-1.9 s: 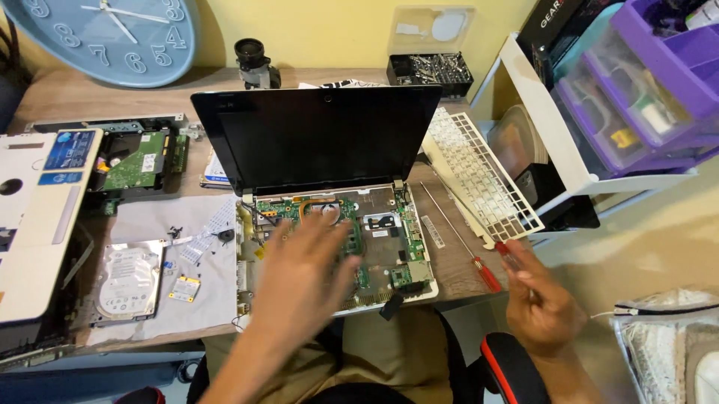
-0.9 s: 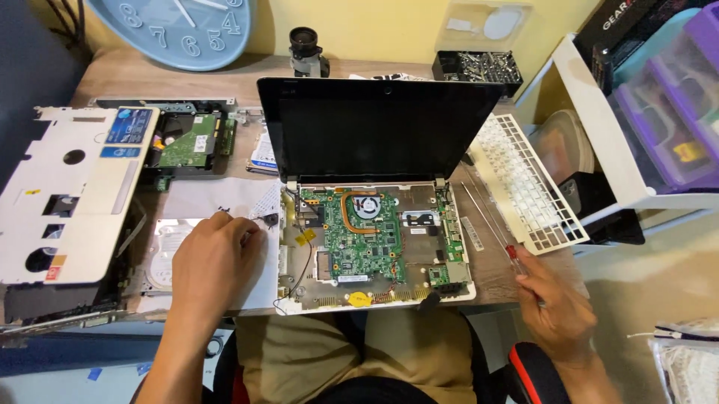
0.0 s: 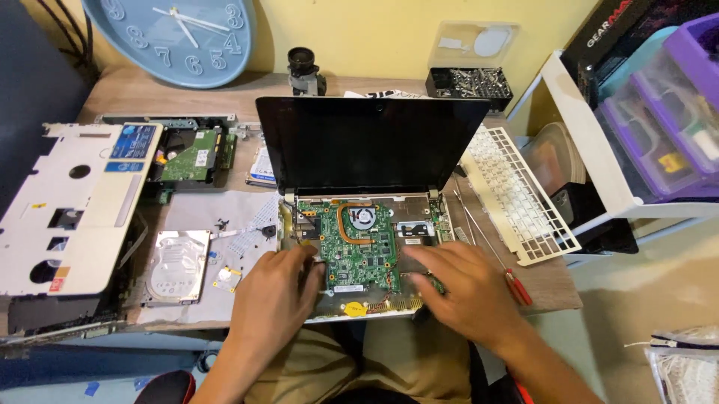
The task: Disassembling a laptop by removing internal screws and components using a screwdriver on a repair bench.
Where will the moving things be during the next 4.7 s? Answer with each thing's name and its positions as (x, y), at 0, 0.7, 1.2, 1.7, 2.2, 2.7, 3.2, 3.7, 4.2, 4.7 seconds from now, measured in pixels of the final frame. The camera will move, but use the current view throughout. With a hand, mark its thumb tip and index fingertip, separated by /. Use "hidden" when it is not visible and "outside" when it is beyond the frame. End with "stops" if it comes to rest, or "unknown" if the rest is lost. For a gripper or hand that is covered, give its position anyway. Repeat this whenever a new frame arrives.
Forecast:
green motherboard with cooling fan: (358, 246) (357, 247) (355, 232) (338, 226) (320, 228) (324, 242) (322, 252) (323, 257) (321, 264) (321, 265)
left hand: (318, 269)/(313, 254) (322, 280)/(323, 266) (302, 258)/(303, 244) (297, 259)/(291, 231) (291, 258)/(273, 245) (287, 263)/(263, 228) (261, 266)/(270, 230) (271, 265)/(277, 237) stops
right hand: (411, 277)/(406, 250) (387, 259)/(389, 225) (392, 239)/(390, 206) (371, 242)/(356, 214) (358, 243)/(336, 235) (327, 275)/(321, 269) (325, 291)/(312, 287) (321, 299)/(312, 295) (324, 309)/(312, 304) (330, 305)/(314, 301)

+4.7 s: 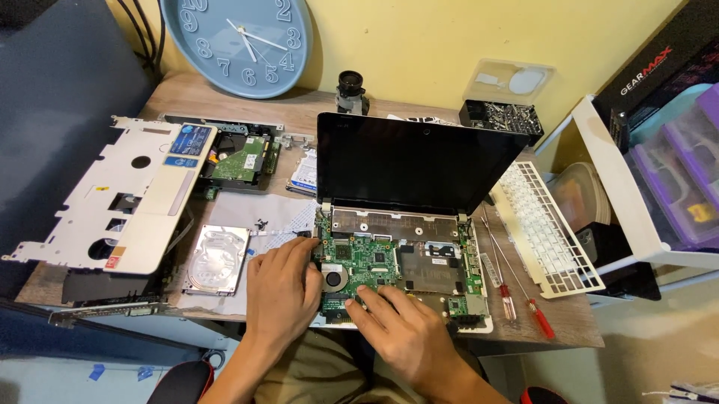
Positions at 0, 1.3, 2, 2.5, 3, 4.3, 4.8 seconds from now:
right hand: (366, 310)/(351, 305) (371, 312)/(363, 291) (375, 310)/(361, 297) (395, 303)/(361, 295) (385, 309)/(357, 300) (495, 288)/(496, 267) (482, 292)/(479, 275)

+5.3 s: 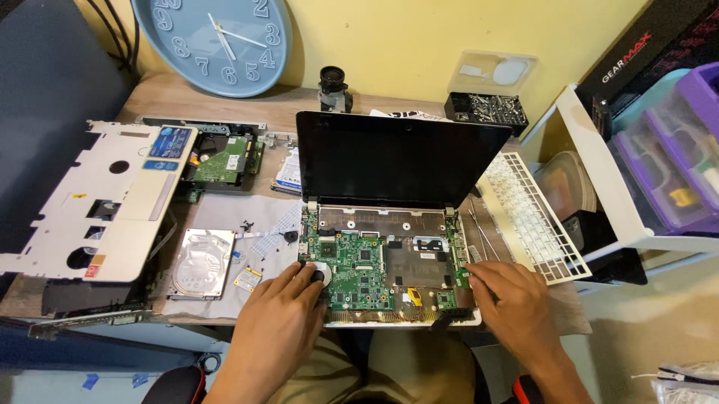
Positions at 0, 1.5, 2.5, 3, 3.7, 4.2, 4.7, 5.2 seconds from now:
red-handled screwdriver: (492, 249) (511, 274) (570, 190) (517, 175) (502, 179) (491, 181) (497, 174) (503, 174)
left hand: (324, 309)/(322, 283) (437, 303)/(440, 287) stops
right hand: (472, 283)/(466, 267) (523, 290)/(513, 273) (576, 186)/(554, 195) (521, 172)/(507, 186) (502, 176)/(487, 198) (482, 171)/(482, 196) (486, 166)/(523, 130) (510, 140)/(537, 123)

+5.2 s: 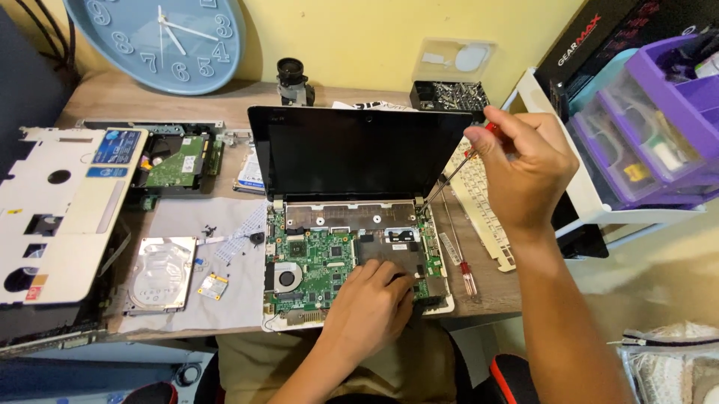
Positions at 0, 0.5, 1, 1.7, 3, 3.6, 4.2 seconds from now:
red-handled screwdriver: (463, 160) (463, 163) (464, 154) (463, 151) (467, 160) (487, 159) (551, 210)
right hand: (468, 125)/(492, 107) (465, 131)/(477, 123) (464, 132)/(477, 112) (464, 128)/(477, 99) (459, 135)/(463, 110) (483, 136)/(490, 107) (581, 200)/(604, 184)

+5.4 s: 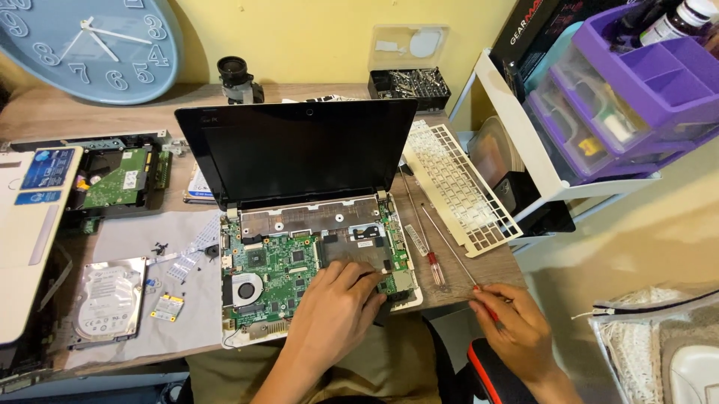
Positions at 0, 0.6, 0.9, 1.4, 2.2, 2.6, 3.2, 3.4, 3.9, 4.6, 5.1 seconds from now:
left hand: (381, 297)/(379, 274) (381, 296)/(379, 277) (383, 294)/(379, 275) (373, 290)/(372, 277) (358, 282)/(362, 271) (362, 285)/(368, 267) (364, 285)/(370, 266) (365, 288)/(372, 265) (373, 290)/(378, 266) (378, 295)/(383, 270) (376, 294)/(382, 273)
right hand: (473, 304)/(476, 291) (396, 303)/(385, 265) (395, 301)/(383, 268) (406, 211)/(385, 196) (386, 213)/(385, 205) (386, 209)/(390, 204) (390, 208)/(391, 193) (392, 209)/(389, 188) (391, 209)/(379, 188) stops

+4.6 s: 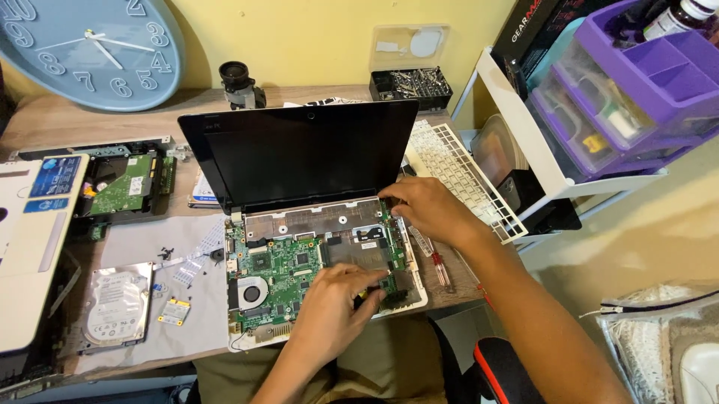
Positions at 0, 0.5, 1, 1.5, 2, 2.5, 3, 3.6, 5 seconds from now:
right hand: (392, 210)/(379, 195) (396, 206)/(379, 194) (399, 199)/(382, 186) (396, 205)/(392, 211) (394, 199)/(389, 196) (393, 201)/(388, 199) (394, 203)/(388, 197) (394, 203)/(388, 200) (404, 199)/(391, 192)

